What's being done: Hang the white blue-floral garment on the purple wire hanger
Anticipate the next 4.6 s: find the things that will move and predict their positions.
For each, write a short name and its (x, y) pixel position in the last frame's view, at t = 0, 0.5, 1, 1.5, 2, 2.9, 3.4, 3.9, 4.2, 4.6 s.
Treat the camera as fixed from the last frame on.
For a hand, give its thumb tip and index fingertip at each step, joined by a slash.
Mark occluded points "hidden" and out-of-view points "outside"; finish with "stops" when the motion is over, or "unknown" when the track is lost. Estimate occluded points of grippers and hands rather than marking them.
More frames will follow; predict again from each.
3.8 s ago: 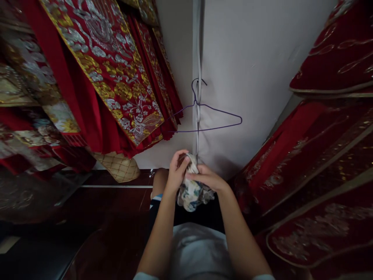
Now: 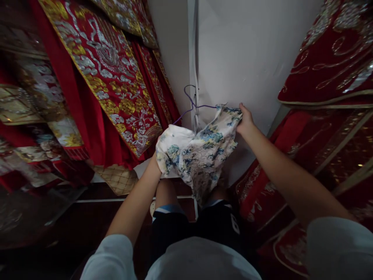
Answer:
white blue-floral garment: hidden (186, 177) (200, 213) (209, 195) (209, 168) (194, 162) (192, 162) (201, 161) (199, 159) (197, 158)
purple wire hanger: hidden (181, 124) (186, 156) (191, 143) (195, 134) (200, 124) stops

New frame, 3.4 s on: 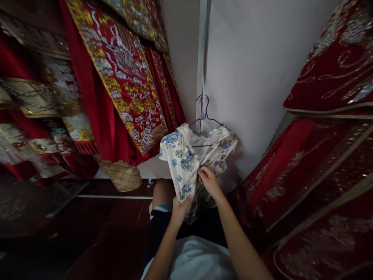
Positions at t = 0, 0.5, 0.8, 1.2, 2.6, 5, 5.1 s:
white blue-floral garment: (195, 163) (204, 163) (202, 161) (201, 159) (204, 166) (216, 171) (214, 170)
left hand: (191, 195)/(189, 189) (201, 185)/(200, 181) (202, 188)/(207, 189) (200, 186)/(202, 186) (176, 162)/(176, 164) (209, 169)/(200, 176) (206, 166)/(198, 174)
right hand: (198, 171)/(199, 176) (201, 182)/(202, 186) (214, 158)/(212, 161) (210, 128)/(207, 130) (214, 172)/(213, 176) (225, 129)/(225, 132) (222, 129)/(222, 131)

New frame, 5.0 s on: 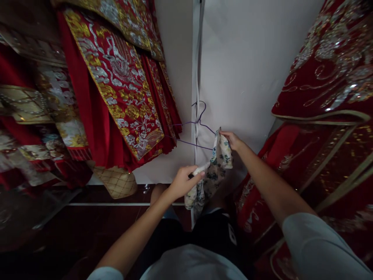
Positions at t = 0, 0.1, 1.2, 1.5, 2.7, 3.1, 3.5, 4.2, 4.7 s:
white blue-floral garment: (211, 175) (210, 174) (209, 161) (203, 167) hidden hidden (193, 168) (188, 165) (191, 164)
purple wire hanger: (198, 132) (198, 132) (206, 127) (204, 130) hidden hidden (198, 131) stops
left hand: (204, 173)/(195, 181) (201, 170)/(194, 178) (169, 137)/(172, 135) (176, 130)/(172, 130) unknown
right hand: (220, 134)/(219, 137) (217, 133)/(217, 136) (226, 127)/(224, 128) (223, 133)/(224, 137) (193, 219)/(186, 195) (195, 210)/(188, 210) (203, 190)/(200, 195) (202, 171)/(203, 178) (200, 179)/(203, 188)

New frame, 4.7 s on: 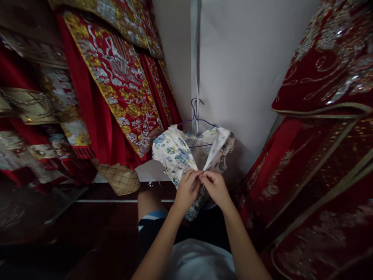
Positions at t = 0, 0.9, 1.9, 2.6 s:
white blue-floral garment: (191, 161) (197, 163) (194, 166) (202, 162)
left hand: (200, 181)/(205, 172) (200, 136)/(201, 138) (194, 138)/(195, 137) (200, 166)/(198, 167)
right hand: (200, 176)/(203, 184) (195, 182)/(202, 186) (196, 131)/(195, 133) (210, 116)/(210, 120)

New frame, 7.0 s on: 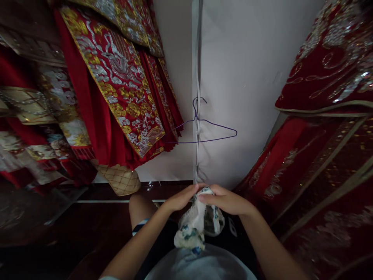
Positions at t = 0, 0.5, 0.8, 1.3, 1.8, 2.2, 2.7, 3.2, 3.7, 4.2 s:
white blue-floral garment: (198, 222) (224, 216) (219, 202) (190, 180) (193, 182) (193, 181) (191, 177) (197, 173) (205, 166) (203, 166)
purple wire hanger: (198, 130) (198, 130) (198, 130) (198, 130) (198, 130) (209, 134) (204, 132) (201, 129) (199, 124) (199, 126)
left hand: (201, 185)/(212, 194) (201, 231)/(211, 224) (189, 197)/(185, 202) (168, 167)/(166, 173) (159, 168)/(162, 168) (170, 147)/(174, 148) (177, 133)/(181, 131) (175, 133)/(178, 133) (164, 139)/(165, 138) (165, 150)/(165, 149)
right hand: (198, 199)/(203, 204) (223, 215)/(210, 211) (221, 185)/(214, 187) (199, 142)/(197, 137) (207, 150)/(208, 152) (206, 152)/(208, 157) (215, 157)/(214, 139) (233, 139)/(232, 131) (242, 132)/(237, 135) (246, 139)/(239, 137)

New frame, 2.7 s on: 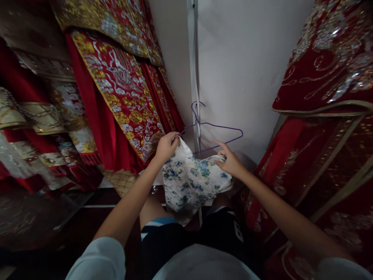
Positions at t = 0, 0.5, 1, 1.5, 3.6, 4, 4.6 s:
white blue-floral garment: (192, 180) (199, 176) (206, 169) (204, 169) (188, 221) (204, 170) (197, 171)
purple wire hanger: (203, 136) (200, 133) (198, 128) (199, 130) (196, 189) (216, 135) (198, 134)
left hand: (178, 138)/(181, 135) (176, 138)/(178, 137) (166, 144)/(166, 143) (167, 154)/(167, 153) unknown
right hand: (215, 160)/(214, 142) (233, 142)/(232, 133) (241, 134)/(237, 137) (246, 141)/(239, 140) (254, 177)/(251, 179) (267, 151)/(262, 154) (245, 153)/(241, 153)

